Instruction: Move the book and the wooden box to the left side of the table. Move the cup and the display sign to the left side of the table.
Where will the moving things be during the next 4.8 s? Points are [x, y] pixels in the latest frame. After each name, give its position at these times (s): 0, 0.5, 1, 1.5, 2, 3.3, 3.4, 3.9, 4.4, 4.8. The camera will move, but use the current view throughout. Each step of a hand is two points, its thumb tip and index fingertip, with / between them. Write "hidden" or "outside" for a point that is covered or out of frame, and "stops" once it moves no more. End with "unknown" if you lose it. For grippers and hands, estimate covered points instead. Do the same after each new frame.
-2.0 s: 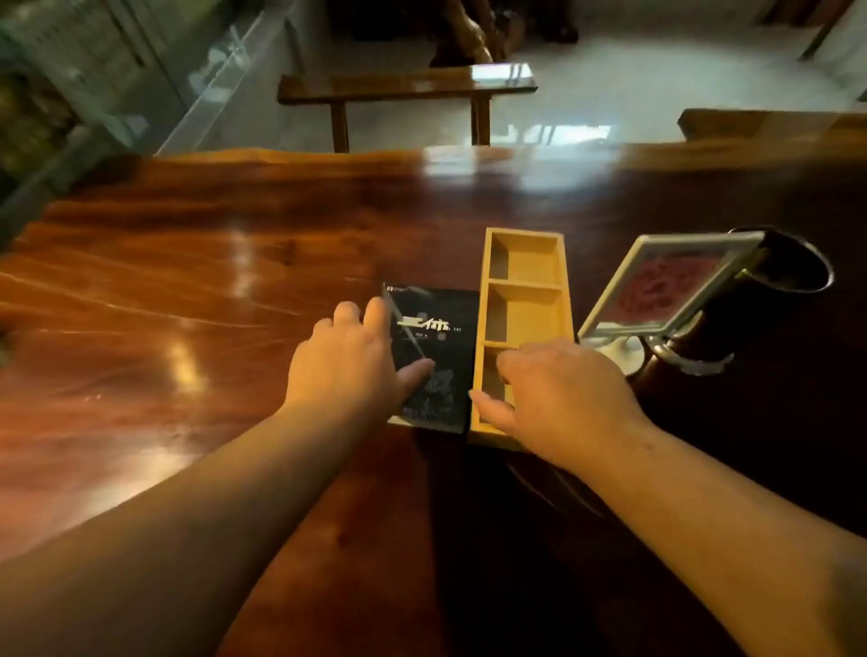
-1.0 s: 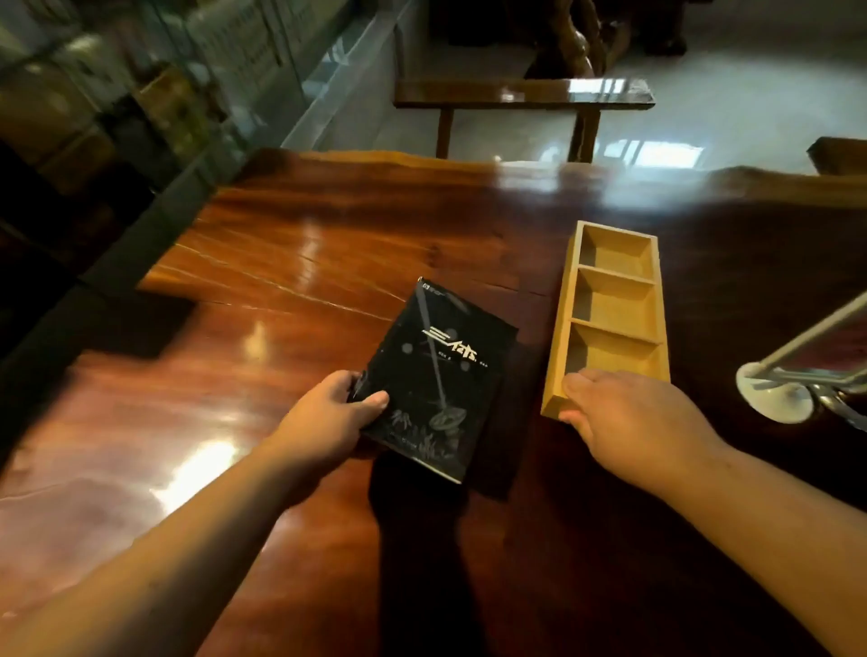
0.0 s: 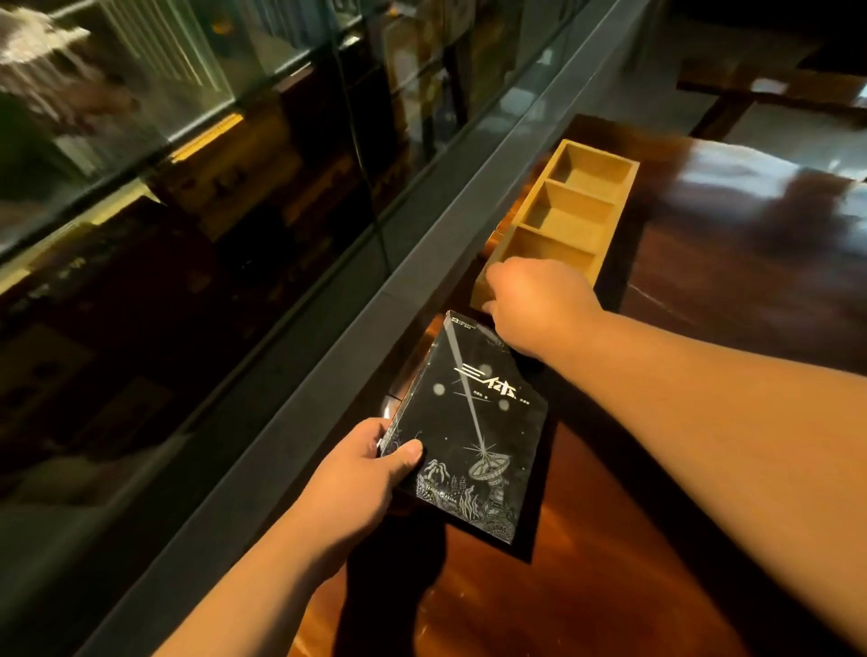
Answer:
black book: [470, 427] [475, 426] [497, 450] stops
wooden three-compartment box: [562, 224] [562, 244] [553, 229] stops
white-framed display sign with red card: outside outside outside outside outside outside outside outside [711, 262] [686, 264]
tall metal cup: outside outside outside outside outside outside outside outside [828, 302] [794, 303]
left hand: [415, 444]/[412, 436] [425, 429]/[411, 439] [471, 423]/[423, 376] outside unknown
right hand: [484, 298]/[498, 295] [499, 322]/[503, 315] [516, 328]/[528, 291] outside unknown

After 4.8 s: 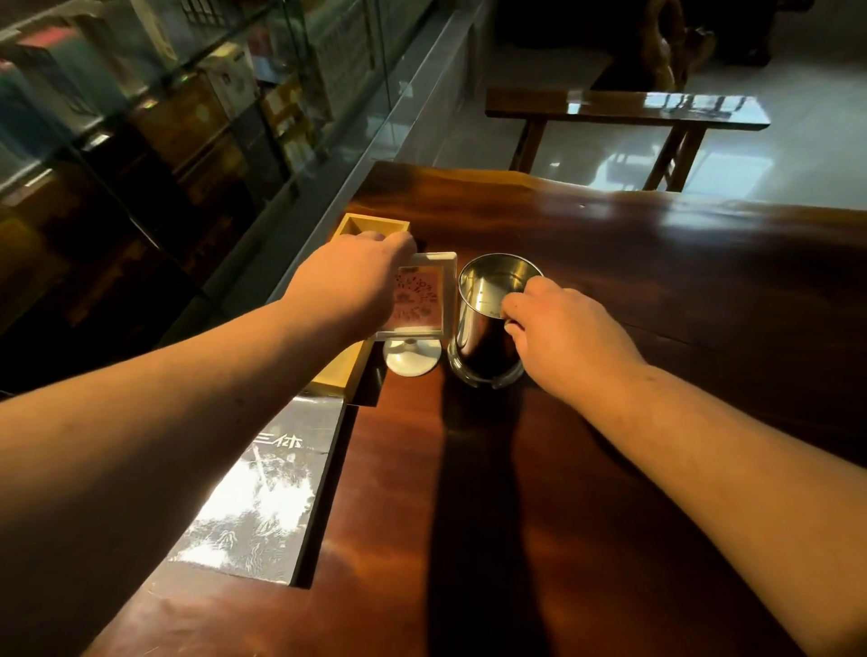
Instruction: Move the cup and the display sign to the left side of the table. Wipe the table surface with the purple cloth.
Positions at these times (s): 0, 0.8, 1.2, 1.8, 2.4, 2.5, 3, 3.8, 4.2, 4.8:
white-framed display sign with red card: [416, 301] [398, 306] stops
tall metal cup: [489, 320] [486, 352] stops
left hand: [393, 289]/[409, 242] outside unknown
right hand: [509, 318]/[503, 314] outside unknown

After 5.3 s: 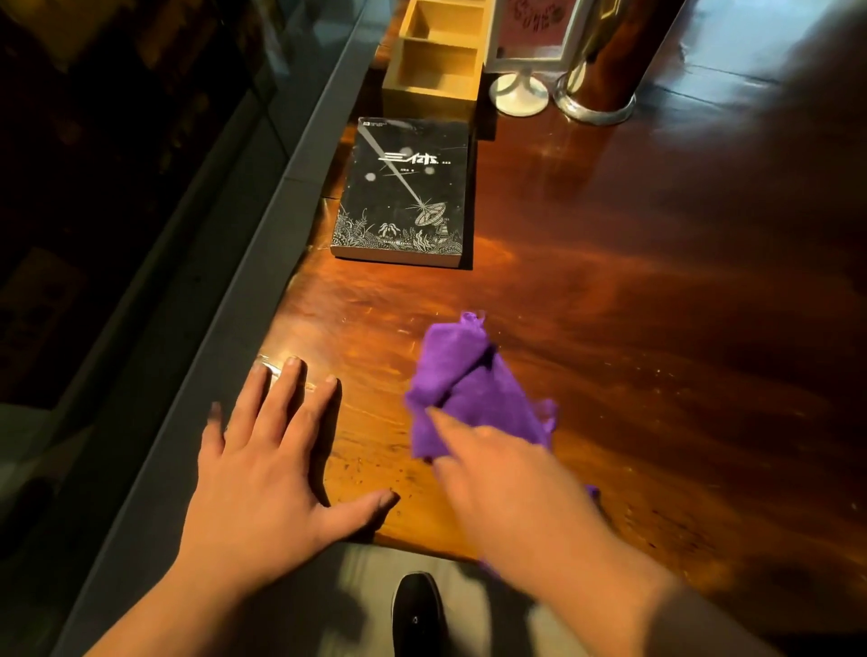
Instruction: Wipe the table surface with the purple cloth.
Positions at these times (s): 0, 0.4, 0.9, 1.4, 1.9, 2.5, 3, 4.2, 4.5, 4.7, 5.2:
purple cloth: [474, 400] [448, 329] [553, 348] [472, 427] [465, 341] [414, 405] [632, 383] outside outside outside outside
left hand: [387, 490]/[330, 376] [388, 493]/[331, 377] [392, 494]/[330, 377] [392, 510]/[331, 380] [392, 507]/[331, 378] [391, 513]/[331, 387] [601, 436]/[545, 302] outside outside/[852, 202] outside/[816, 212] outside/[826, 206]
right hand: [441, 488]/[428, 444] [386, 352]/[386, 331] [514, 359]/[502, 320] [462, 507]/[421, 450] [409, 376]/[396, 332] [383, 478]/[354, 438] [672, 343]/[626, 318] outside outside outside outside

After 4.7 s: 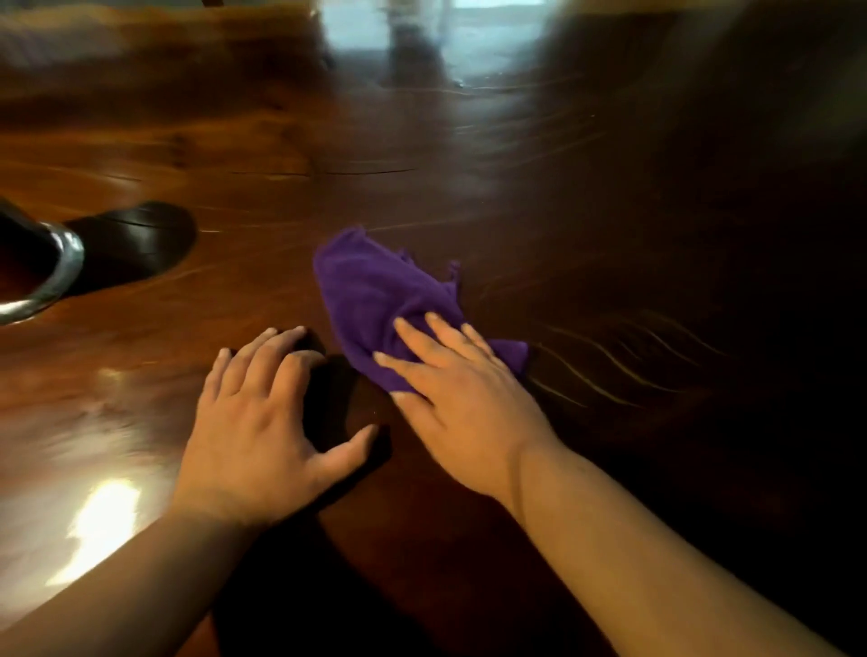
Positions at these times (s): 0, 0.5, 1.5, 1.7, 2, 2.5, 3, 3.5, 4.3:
purple cloth: [393, 305] [432, 244] [314, 327] [396, 351] [512, 227] [315, 310] [456, 317] [472, 222] [446, 248]
left hand: [377, 435]/[321, 369] [378, 433]/[324, 362] [366, 436]/[292, 378] [379, 435]/[300, 371] [377, 434]/[303, 370] [373, 437]/[295, 380] [377, 433]/[302, 376] [373, 431]/[301, 373] [370, 424]/[306, 368]
right hand: [398, 392]/[377, 352] [393, 300]/[397, 265] [335, 413]/[326, 383] [440, 426]/[421, 384] [534, 273]/[536, 246] [338, 407]/[330, 379] [493, 367]/[483, 323] [483, 273]/[487, 238] [470, 285]/[463, 267]

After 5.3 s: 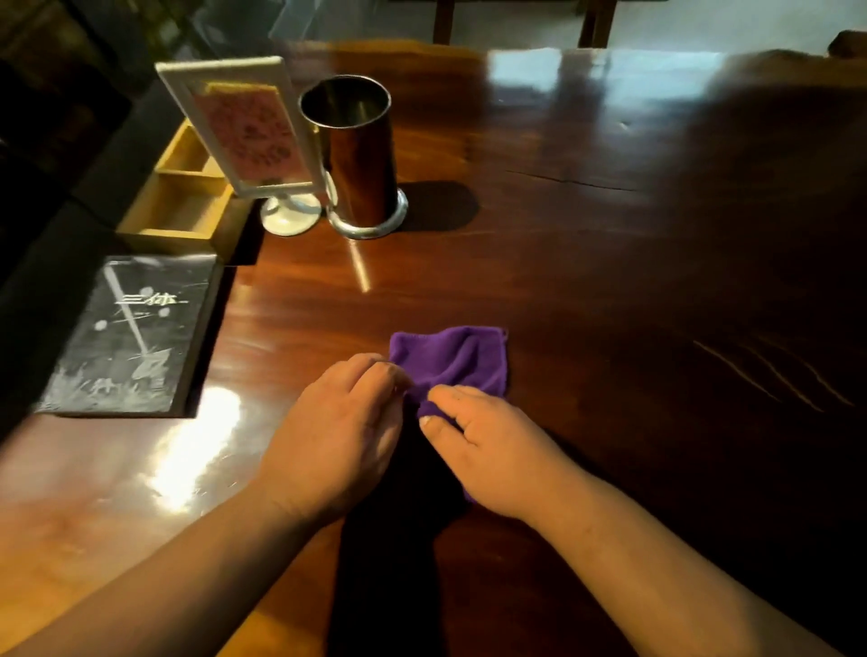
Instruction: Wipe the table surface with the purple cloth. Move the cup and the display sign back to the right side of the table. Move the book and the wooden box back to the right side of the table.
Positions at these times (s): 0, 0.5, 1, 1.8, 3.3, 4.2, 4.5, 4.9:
white-framed display sign with red card: [251, 138] [251, 138] [251, 138] [264, 134] [740, 169] [731, 169] stops
tall metal cup: [356, 156] [356, 156] [356, 156] [357, 161] [815, 202] stops
purple cloth: [450, 368] [377, 490] [358, 464] stops
left hand: [402, 403]/[407, 392] [335, 525]/[321, 510] [316, 356]/[292, 285] [238, 98]/[231, 52] [774, 115]/[769, 92] [389, 122]/[351, 75] [172, 232]/[113, 209] [141, 322]/[71, 328]
right hand: [424, 417]/[428, 402] [313, 596]/[347, 575] [366, 334]/[355, 280] [345, 139]/[342, 131] outside [469, 94]/[472, 51] [202, 181]/[203, 149] [164, 247]/[169, 237]

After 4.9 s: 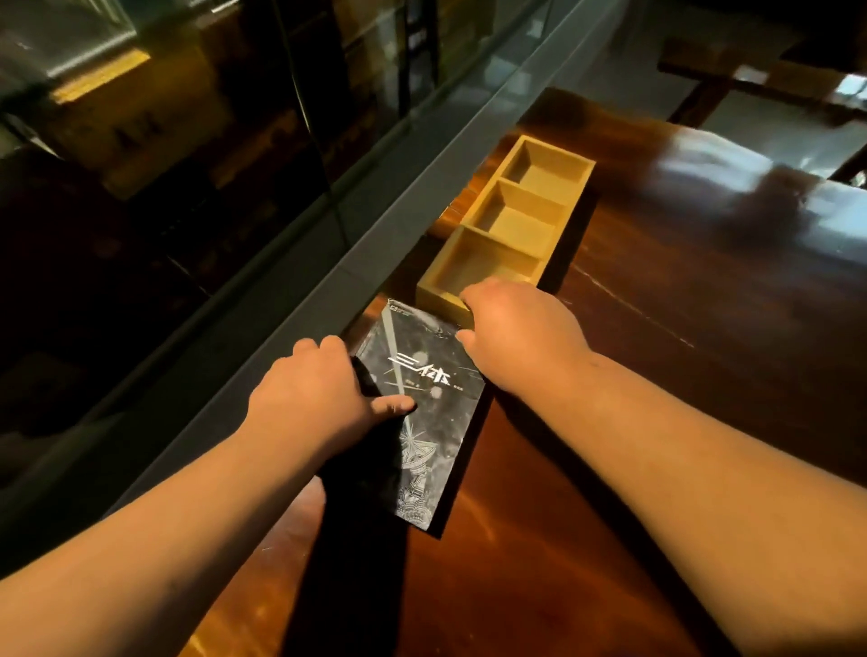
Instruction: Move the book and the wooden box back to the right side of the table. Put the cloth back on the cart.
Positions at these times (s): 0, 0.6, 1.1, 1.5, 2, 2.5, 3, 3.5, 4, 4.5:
black book: [413, 413] [402, 415] [442, 348] [763, 342] [843, 421] [819, 432] stops
wooden three-compartment box: [511, 228] [517, 225] [660, 235] [848, 385] outside outside outside stops
left hand: [420, 403]/[336, 366] [403, 373]/[352, 376] [407, 299]/[385, 316] [723, 289]/[683, 295] [833, 373]/[770, 382] [835, 408]/[754, 372] outside/[851, 402] outside/[810, 561] outside outside
right hand: [465, 326]/[471, 314] [482, 321]/[483, 322] [642, 378]/[658, 371] outside outside outside outside outside outside outside

